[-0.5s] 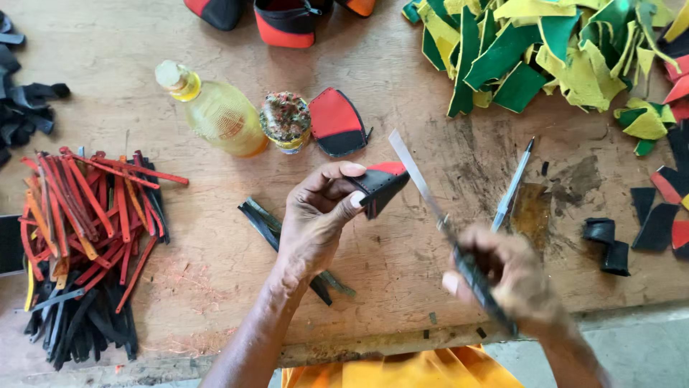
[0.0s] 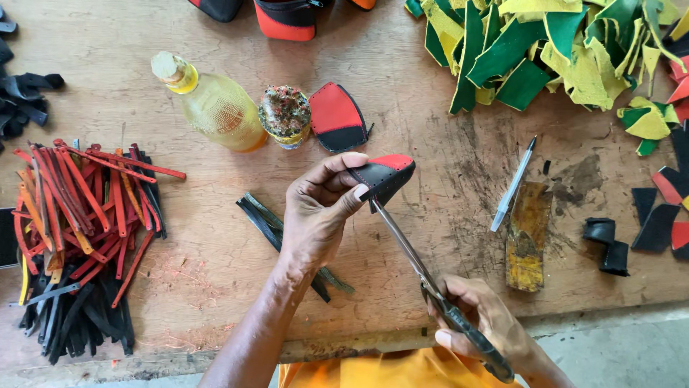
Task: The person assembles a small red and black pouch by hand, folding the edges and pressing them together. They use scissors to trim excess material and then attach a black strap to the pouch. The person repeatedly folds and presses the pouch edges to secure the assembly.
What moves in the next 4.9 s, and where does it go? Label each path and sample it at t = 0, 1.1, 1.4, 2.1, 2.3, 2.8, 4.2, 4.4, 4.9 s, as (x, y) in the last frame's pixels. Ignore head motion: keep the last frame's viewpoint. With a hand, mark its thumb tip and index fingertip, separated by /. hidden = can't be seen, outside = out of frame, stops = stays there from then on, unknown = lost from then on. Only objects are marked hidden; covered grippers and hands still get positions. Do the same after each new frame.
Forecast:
black-handled scissors: (435, 291) (426, 290) (426, 287) (424, 285) (423, 285) (431, 270) (392, 207) stops
red and black pouch: (383, 177) (383, 176) (384, 175) (385, 175) (387, 176) (377, 171) (369, 21) (352, 20) (352, 20)
left hand: (366, 192)/(359, 157) (363, 199)/(363, 172) (362, 199)/(360, 170) (360, 202)/(363, 172) (365, 204)/(366, 170) (354, 195)/(355, 156) (367, 210)/(369, 189) (370, 212)/(370, 188) (362, 314)/(392, 292)
right hand: (439, 338)/(441, 315) (434, 322)/(437, 308) (439, 329)/(437, 309) (433, 324)/(434, 311) (429, 323)/(435, 312) (450, 304)/(459, 279) (430, 140)/(425, 110) (411, 149)/(411, 139) (402, 274)/(389, 251)

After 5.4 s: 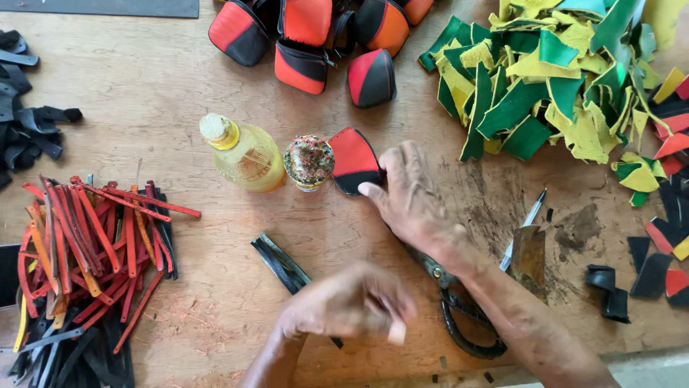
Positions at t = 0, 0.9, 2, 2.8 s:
flat red and black pouch: (354, 162) (386, 244) (390, 281) (385, 294)
left hand: (402, 339)/(413, 316) (393, 263)/(397, 223) (380, 283)/(383, 230) (374, 288)/(408, 217)
right hand: (365, 183)/(385, 162) (423, 246)/(430, 237) (405, 265)/(403, 248) (396, 259)/(382, 256)

